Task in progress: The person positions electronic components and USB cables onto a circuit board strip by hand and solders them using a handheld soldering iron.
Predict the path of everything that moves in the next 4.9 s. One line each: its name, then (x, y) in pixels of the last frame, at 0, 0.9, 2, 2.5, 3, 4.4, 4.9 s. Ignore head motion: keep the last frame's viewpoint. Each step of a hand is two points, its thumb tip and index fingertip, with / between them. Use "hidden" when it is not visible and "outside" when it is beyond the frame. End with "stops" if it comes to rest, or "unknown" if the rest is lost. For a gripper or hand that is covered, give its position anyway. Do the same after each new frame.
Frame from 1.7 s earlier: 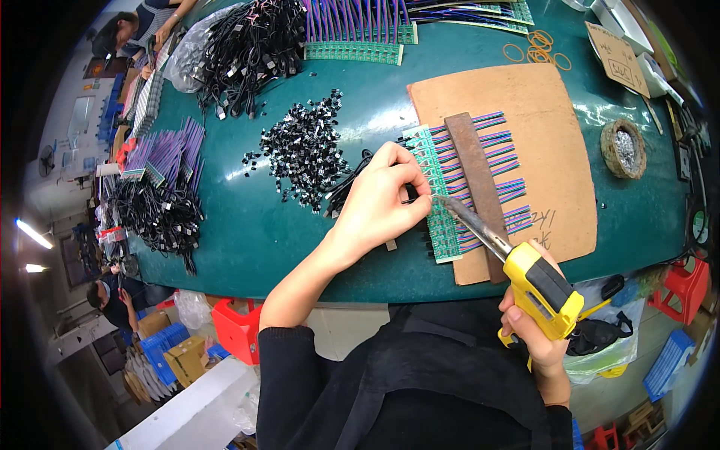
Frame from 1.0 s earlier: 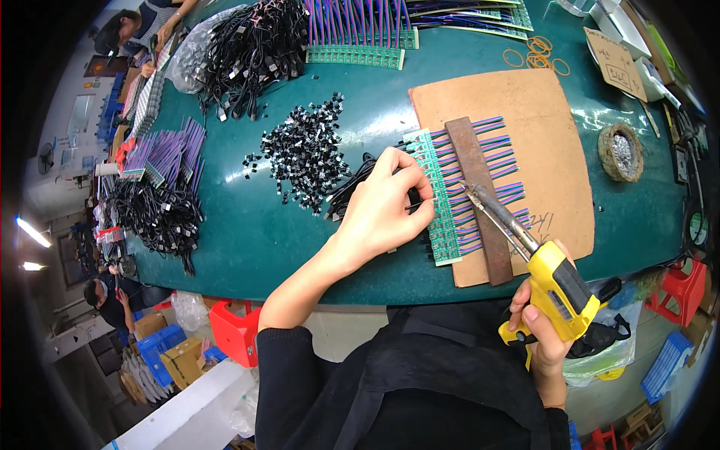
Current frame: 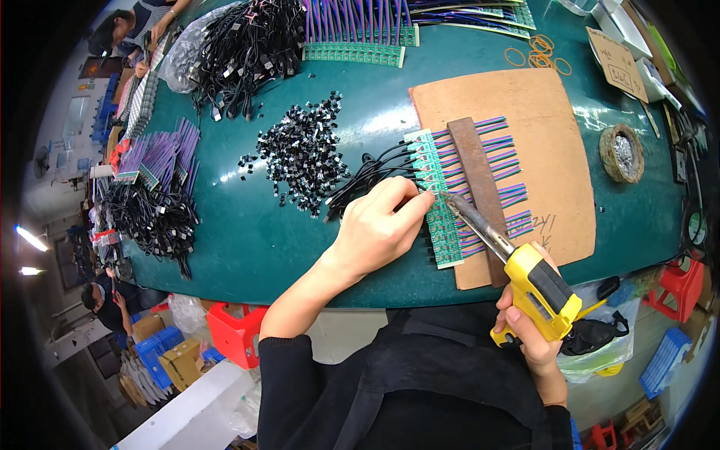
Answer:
yellow soldering gun: (532, 281) (557, 267) (568, 272) (567, 272) (567, 275) (522, 262) (528, 269)
coiled black USB cable: (403, 204) hidden (374, 226) (374, 226) (374, 226) (374, 226) hidden
coiled black USB cable: hidden hidden (199, 88) (203, 106) (226, 127) (440, 283) (398, 239)
coiled black USB cable: hidden hidden hidden hidden (246, 140) (330, 104) (330, 104)
left hand: (417, 205)/(429, 196) (417, 211)/(425, 196) (168, 80)/(165, 79) (161, 91)/(160, 86) (180, 102)/(183, 94) (477, 288)/(473, 284) (433, 227)/(431, 221)
right hand: (508, 312)/(530, 248) (540, 299)/(550, 250) (547, 301)/(570, 242) (547, 303)/(566, 243) (544, 304)/(564, 243) (489, 285)/(529, 222) (496, 293)/(530, 231)

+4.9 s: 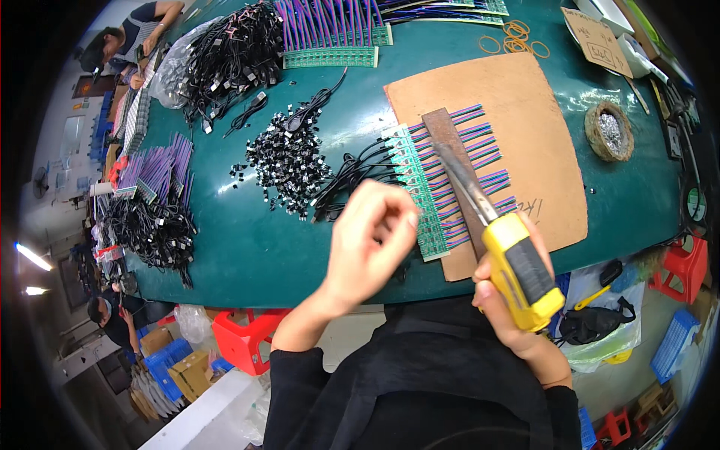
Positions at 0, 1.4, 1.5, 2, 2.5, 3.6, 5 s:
yellow soldering gun: (514, 255) (537, 277) (538, 276) (529, 281) (540, 282) (610, 216) (548, 287)
coiled black USB cable: (380, 234) (399, 205) (399, 206) (387, 249) (386, 255) (387, 260) hidden
coiled black USB cable: (312, 108) (312, 108) (312, 108) (312, 108) (312, 108) (312, 108) (332, 226)
left hand: (415, 220)/(411, 214) (414, 203)/(408, 197) (414, 204)/(408, 197) (399, 211)/(414, 205) (403, 211)/(414, 205) (402, 217)/(417, 205) (412, 215)/(415, 208)
right hand: (483, 283)/(515, 217) (511, 308)/(531, 240) (512, 307)/(531, 240) (506, 312)/(522, 247) (514, 311)/(533, 246) (608, 238)/(627, 195) (524, 315)/(544, 247)

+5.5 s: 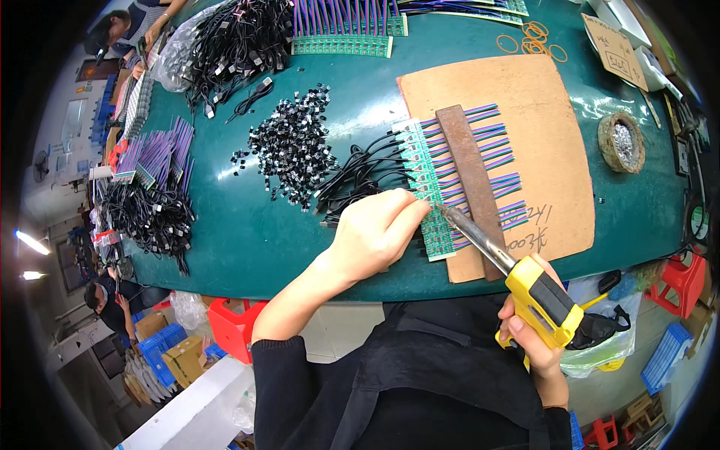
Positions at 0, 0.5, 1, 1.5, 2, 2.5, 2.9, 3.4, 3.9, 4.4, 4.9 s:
yellow soldering gun: (534, 290) (542, 286) (541, 292) (537, 294) (558, 292) (601, 266) (596, 271) (571, 267) (537, 276) (509, 281) (546, 278)
coiled black USB cable: (335, 216) (335, 213) (334, 208) (340, 199) (342, 201) (360, 208) (360, 208) hidden hidden hidden hidden
coiled black USB cable: (252, 98) (252, 98) (252, 98) (252, 98) (252, 98) (234, 96) (221, 95) (376, 284) (442, 299) (438, 301) (406, 234)
right hand: (511, 321)/(529, 256) (517, 317)/(529, 260) (518, 323)/(534, 261) (516, 324)/(534, 260) (535, 324)/(553, 257) (584, 302)/(589, 243) (578, 308)/(577, 262) (537, 292)/(562, 241) (504, 288)/(553, 233) (480, 294)/(521, 245) (512, 302)/(544, 240)

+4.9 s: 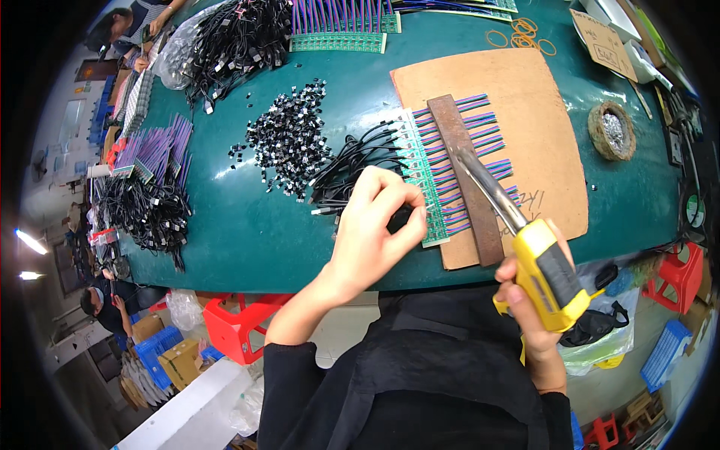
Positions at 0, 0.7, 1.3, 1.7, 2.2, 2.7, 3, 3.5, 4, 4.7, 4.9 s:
yellow soldering gun: (541, 261) (534, 284) (560, 278) (563, 275) (545, 279) (544, 279) (540, 280) (537, 278) (590, 251) (681, 338) (690, 350)
coiled black USB cable: (399, 218) (406, 216) (409, 218) (410, 219) (341, 199) (348, 197) (349, 196) (348, 195) (352, 190) (362, 194) (362, 194)
right hand: (507, 286)/(537, 224) (514, 313)/(525, 251) (537, 311)/(547, 247) (544, 306)/(546, 249) (529, 308)/(540, 247) (525, 306)/(538, 245) (522, 308)/(534, 247) (519, 307)/(533, 245) (580, 284)/(571, 237) unknown

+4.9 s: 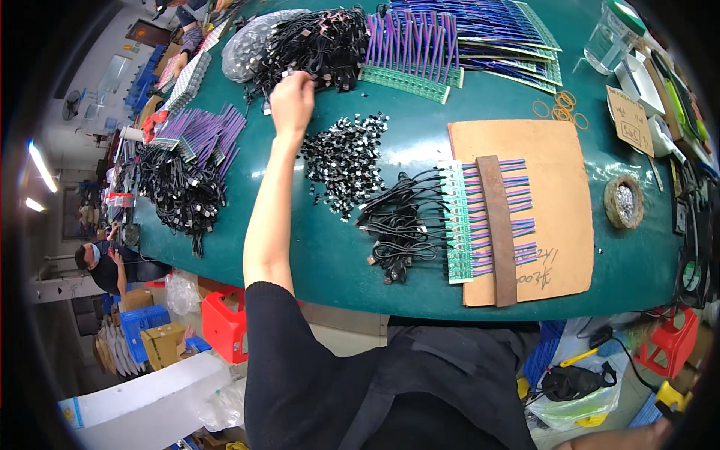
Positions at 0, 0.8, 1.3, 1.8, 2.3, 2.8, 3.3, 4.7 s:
yellow soldering gun: (672, 399) (545, 336) (539, 335) (553, 332) (554, 331) (548, 335) stops
coiled black USB cable: (308, 83) (383, 232) stops
left hand: (310, 81)/(308, 78) (440, 258)/(453, 254) (441, 260)/(454, 256) (437, 262)/(452, 256) (456, 260)/(458, 255) (448, 265)/(455, 258) (449, 263)/(451, 259) (442, 263)/(452, 255)

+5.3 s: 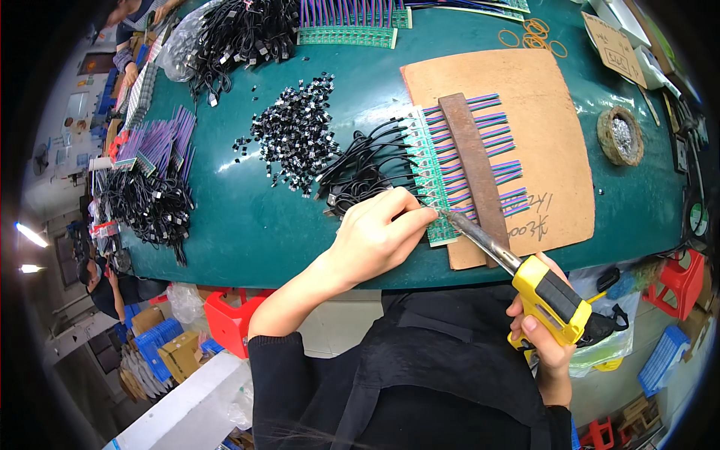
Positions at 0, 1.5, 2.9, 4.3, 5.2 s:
yellow soldering gun: (541, 289) (572, 279) (519, 281) (505, 275) (563, 290)
coiled black USB cable: (347, 200) (365, 203) stops
coiled black USB cable: hidden (242, 40) (447, 292) (439, 300) (419, 235)
left hand: (418, 222)/(431, 212) (230, 32)/(231, 31) (476, 296)/(478, 288) (471, 294)/(469, 287) (437, 230)/(433, 225)
right hand: (523, 320)/(534, 259) (557, 311)/(574, 244) (489, 296)/(529, 248) (477, 291)/(522, 235) (541, 322)/(557, 251)

